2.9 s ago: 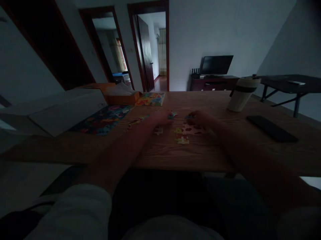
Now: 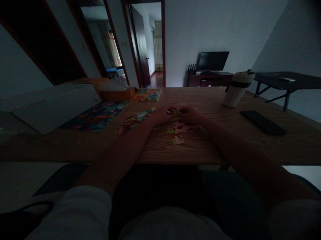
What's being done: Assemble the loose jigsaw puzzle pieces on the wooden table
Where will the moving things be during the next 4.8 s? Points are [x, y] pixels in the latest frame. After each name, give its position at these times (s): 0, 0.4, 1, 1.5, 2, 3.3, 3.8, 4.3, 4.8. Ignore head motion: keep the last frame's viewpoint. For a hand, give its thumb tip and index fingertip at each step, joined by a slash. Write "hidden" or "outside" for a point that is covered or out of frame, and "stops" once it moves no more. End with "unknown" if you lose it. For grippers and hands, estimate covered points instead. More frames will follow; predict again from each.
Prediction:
green patterned jigsaw piece: [175, 111] [175, 114] [176, 117] [178, 117] [177, 117] [180, 115] stops
left hand: [175, 116]/[177, 110] [175, 120]/[178, 116] [175, 120]/[178, 122] [175, 119]/[177, 119] [175, 129]/[177, 121] [178, 28]/[189, 25] [132, 59]/[136, 67] [173, 118]/[172, 116] [177, 129]/[178, 120]

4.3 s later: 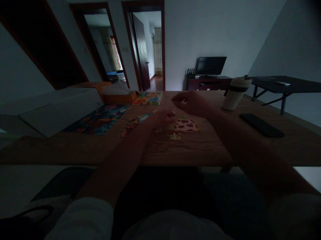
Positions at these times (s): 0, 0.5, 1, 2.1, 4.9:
yellow-green jigsaw piece: [194, 112] [194, 112] [196, 111] [183, 118] [181, 118]
green patterned jigsaw piece: [182, 117] [182, 117] [182, 117] [176, 119] [175, 118]
left hand: [174, 120]/[174, 119] [179, 131]/[180, 123] [181, 133]/[182, 126] [175, 123]/[174, 118] [148, 115]/[148, 112]
right hand: [175, 105]/[171, 103] [194, 115]/[195, 111] [197, 114]/[197, 108] [187, 116]/[185, 115] [191, 136]/[182, 125]

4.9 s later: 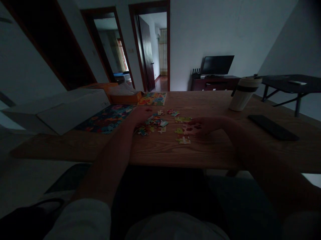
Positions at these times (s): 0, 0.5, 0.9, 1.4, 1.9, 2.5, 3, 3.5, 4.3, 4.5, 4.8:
jigsaw piece with white fence pattern: [161, 113] [161, 113] [161, 113] [161, 113] [165, 111] [176, 113] [190, 133] [190, 136] stops
right hand: [196, 136]/[187, 125] [197, 135]/[189, 125] [198, 134]/[190, 125] [197, 134]/[189, 125] [192, 134]/[186, 123] [190, 133]/[185, 123] [196, 133]/[187, 124] [197, 130]/[188, 124] [191, 135]/[186, 125] [192, 135]/[187, 124] [192, 119]/[189, 118]

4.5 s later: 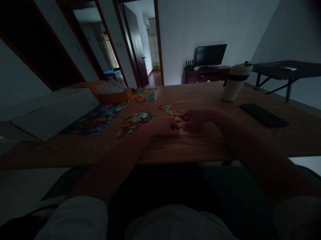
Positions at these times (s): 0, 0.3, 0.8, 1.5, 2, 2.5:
left hand: [179, 135]/[176, 134] [176, 135]/[178, 132] [147, 110]/[147, 107] [154, 129]/[156, 118] unknown
right hand: [185, 130]/[180, 119] [184, 114]/[182, 112] [182, 116]/[181, 114] [187, 129]/[180, 119] [190, 127]/[183, 118] [192, 126]/[184, 117]

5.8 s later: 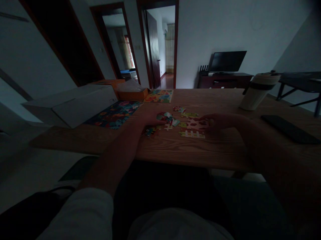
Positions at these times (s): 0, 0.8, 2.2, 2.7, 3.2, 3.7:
left hand: [166, 123]/[167, 114] [159, 112]/[157, 108] unknown

